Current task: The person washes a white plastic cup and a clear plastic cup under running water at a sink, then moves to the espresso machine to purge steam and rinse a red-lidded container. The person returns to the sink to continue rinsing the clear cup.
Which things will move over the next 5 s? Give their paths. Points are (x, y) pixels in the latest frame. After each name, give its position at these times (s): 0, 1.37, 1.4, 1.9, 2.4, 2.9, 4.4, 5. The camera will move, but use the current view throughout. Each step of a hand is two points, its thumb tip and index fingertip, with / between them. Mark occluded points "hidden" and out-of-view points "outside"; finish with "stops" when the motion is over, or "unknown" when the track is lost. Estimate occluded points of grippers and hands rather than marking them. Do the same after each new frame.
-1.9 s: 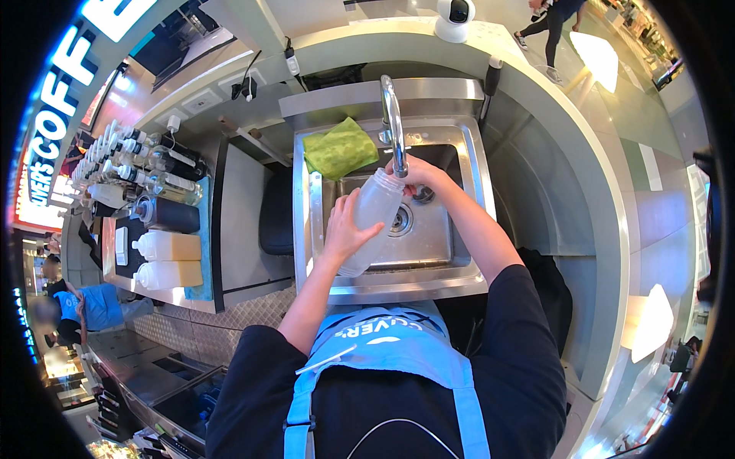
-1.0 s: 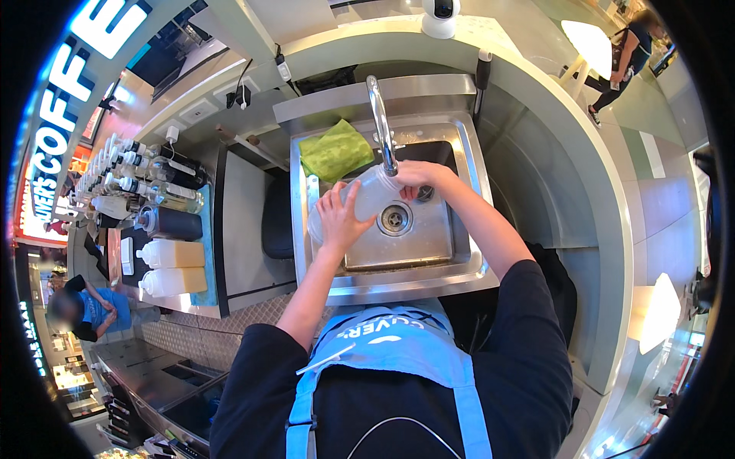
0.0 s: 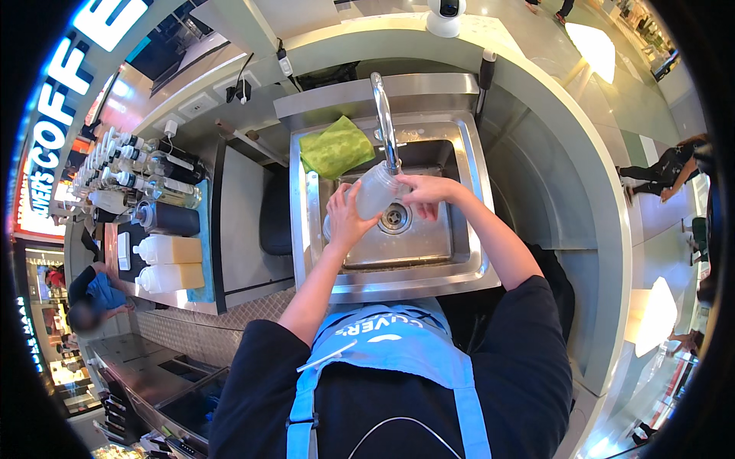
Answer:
translucent plastic bottle: (367, 199) (425, 216) (424, 216) (399, 200) (395, 205) (394, 207) (404, 200) (401, 200)
left hand: (379, 216)/(358, 182) (403, 176)/(407, 189) (403, 180)/(403, 191) (392, 186)/(384, 178) (401, 184)/(389, 179) (390, 207)/(379, 191) (405, 182)/(404, 175) (394, 185)/(392, 184)
right hand: (404, 198)/(398, 192) (393, 210)/(413, 180) (393, 211)/(412, 180) (387, 208)/(414, 179) (388, 217)/(408, 184) (409, 173)/(419, 171) (397, 223)/(424, 182) (398, 223)/(420, 179)

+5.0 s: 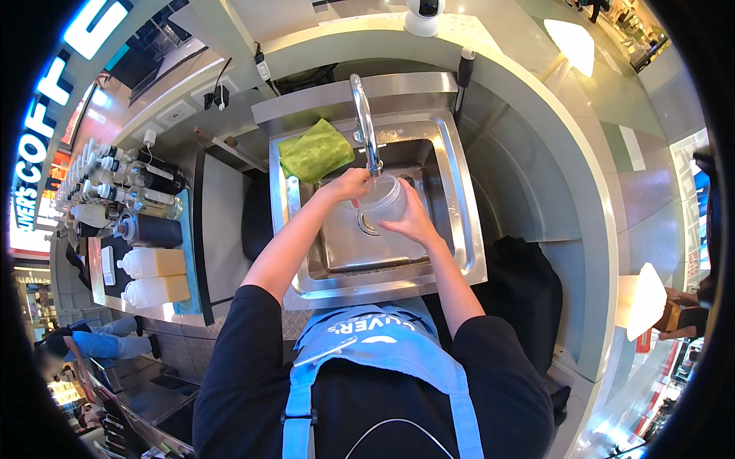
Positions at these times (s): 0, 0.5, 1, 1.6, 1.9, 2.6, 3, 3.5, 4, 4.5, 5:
translucent plastic bottle: (382, 201) (381, 202) (401, 202) (391, 199) (382, 196) (408, 217) (398, 200) (410, 203) (399, 207) (390, 201) (397, 209)
left hand: (375, 187)/(373, 186) (383, 184)/(383, 177) (377, 182)/(371, 179) (378, 179)/(374, 171) (369, 187)/(366, 177) (381, 162)/(382, 182) (385, 188)/(387, 193) (378, 166)/(374, 183) (375, 178)/(369, 197) (381, 170)/(370, 189) (379, 167)/(373, 187)
right hand: (381, 224)/(401, 179) (384, 229)/(399, 180) (384, 217)/(407, 182) (382, 212)/(410, 178) (381, 202)/(399, 170) (367, 219)/(387, 179) (378, 218)/(404, 180) (372, 216)/(388, 182) (368, 219)/(390, 181) (363, 217)/(395, 179) (356, 214)/(386, 179)

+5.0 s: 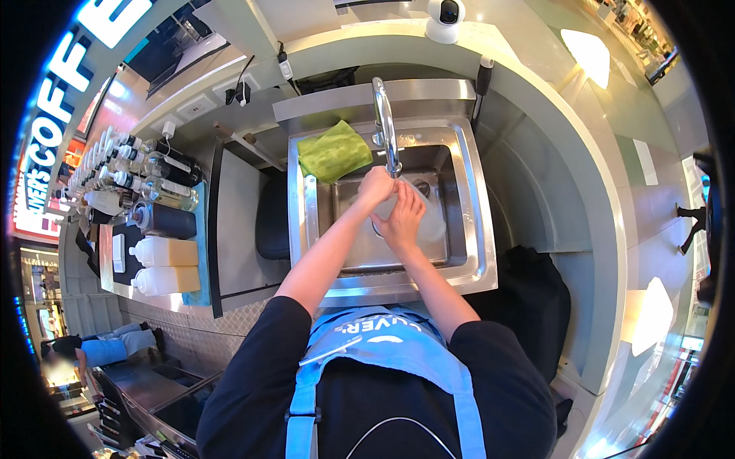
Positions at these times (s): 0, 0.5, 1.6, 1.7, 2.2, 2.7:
translucent plastic bottle: (412, 212) (392, 197) (386, 220) (385, 215) (360, 212) (371, 212)
left hand: (396, 171)/(390, 190) (376, 176)/(374, 175) (392, 246)/(367, 191) (392, 242)/(362, 190) (379, 232)/(353, 195) (389, 235)/(357, 201)
right hand: (371, 215)/(403, 182) (377, 218)/(413, 180) (411, 206)/(405, 195) (412, 188)/(404, 189) (385, 189)/(384, 186) (379, 181)/(391, 186)

